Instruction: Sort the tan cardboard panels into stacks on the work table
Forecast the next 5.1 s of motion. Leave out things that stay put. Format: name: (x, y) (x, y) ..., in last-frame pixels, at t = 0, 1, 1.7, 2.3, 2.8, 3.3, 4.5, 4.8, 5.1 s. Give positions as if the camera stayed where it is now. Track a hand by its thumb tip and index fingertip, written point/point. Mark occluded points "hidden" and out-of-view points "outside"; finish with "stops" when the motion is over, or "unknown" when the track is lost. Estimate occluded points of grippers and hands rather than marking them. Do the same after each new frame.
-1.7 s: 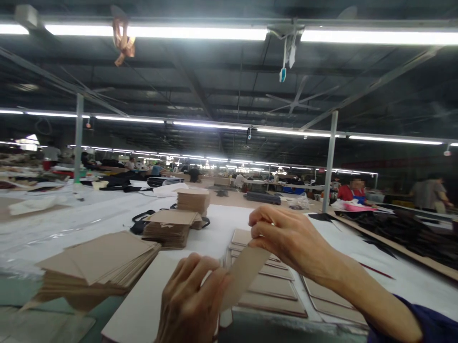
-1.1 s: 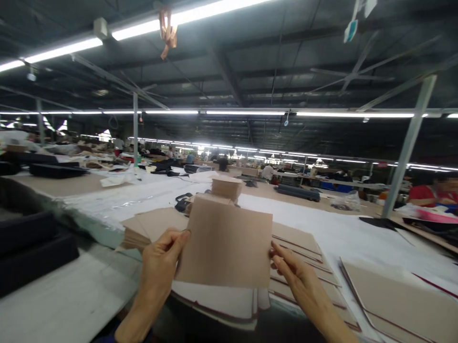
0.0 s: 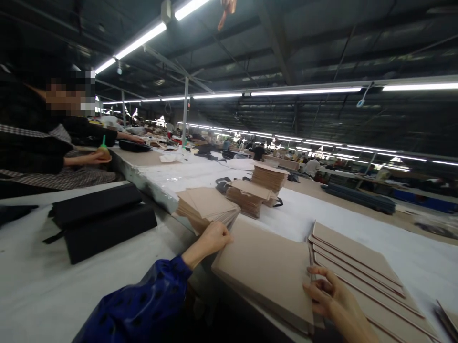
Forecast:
left hand: (232, 238)/(228, 245) (234, 234)/(232, 239) (233, 236)/(230, 235) (233, 236)/(230, 239) (237, 234)/(240, 235) (283, 278)/(273, 256) (283, 281)/(274, 258) stops
right hand: (304, 277)/(309, 270) (303, 277)/(300, 272) (299, 281)/(295, 274) (301, 285)/(296, 277) (301, 284)/(295, 277) (298, 283)/(295, 277) (301, 282)/(302, 276) (306, 291)/(299, 282) (307, 293)/(300, 278)

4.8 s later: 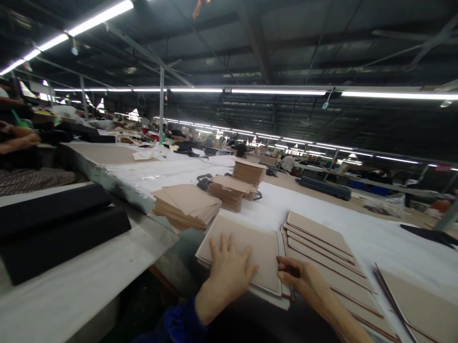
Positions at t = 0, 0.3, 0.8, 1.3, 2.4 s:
tan cardboard panel: (242, 251) (242, 251) (241, 249) (241, 250) (293, 268)
left hand: (257, 265)/(251, 247) (257, 265)/(251, 247) (257, 265)/(252, 246) (255, 264)/(252, 247) (248, 242)/(261, 239)
right hand: (279, 271)/(274, 264) (279, 273)/(274, 261) (277, 266)/(277, 257) (272, 231)/(278, 237) (343, 274)/(321, 249)

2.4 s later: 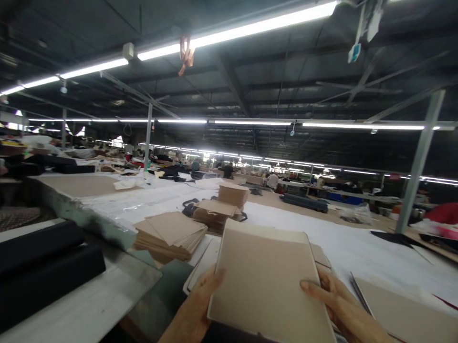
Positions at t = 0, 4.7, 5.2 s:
tan cardboard panel: (266, 284) (396, 306) (396, 306)

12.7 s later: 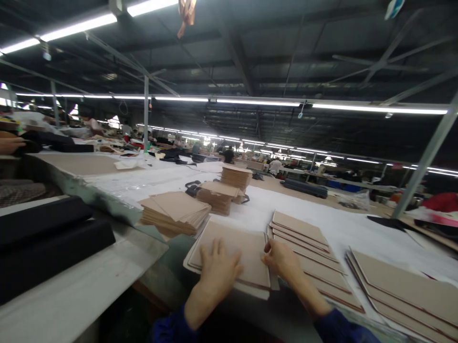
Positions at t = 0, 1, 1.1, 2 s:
tan cardboard panel: (233, 252) (231, 251) (232, 251) (266, 251)
left hand: (240, 264)/(240, 250) (237, 270)/(248, 256) (236, 272)/(248, 255) (230, 231)/(236, 233)
right hand: (268, 259)/(266, 253) (262, 218)/(259, 226) (263, 228)/(257, 239) (312, 267)/(296, 238)

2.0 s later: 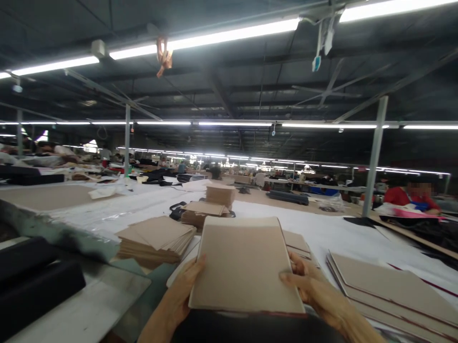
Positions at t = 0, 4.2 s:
tan cardboard panel: (243, 267) (347, 262)
left hand: (208, 252)/(216, 253) (265, 286)/(268, 283)
right hand: (281, 275)/(269, 250) (434, 278)/(429, 288)

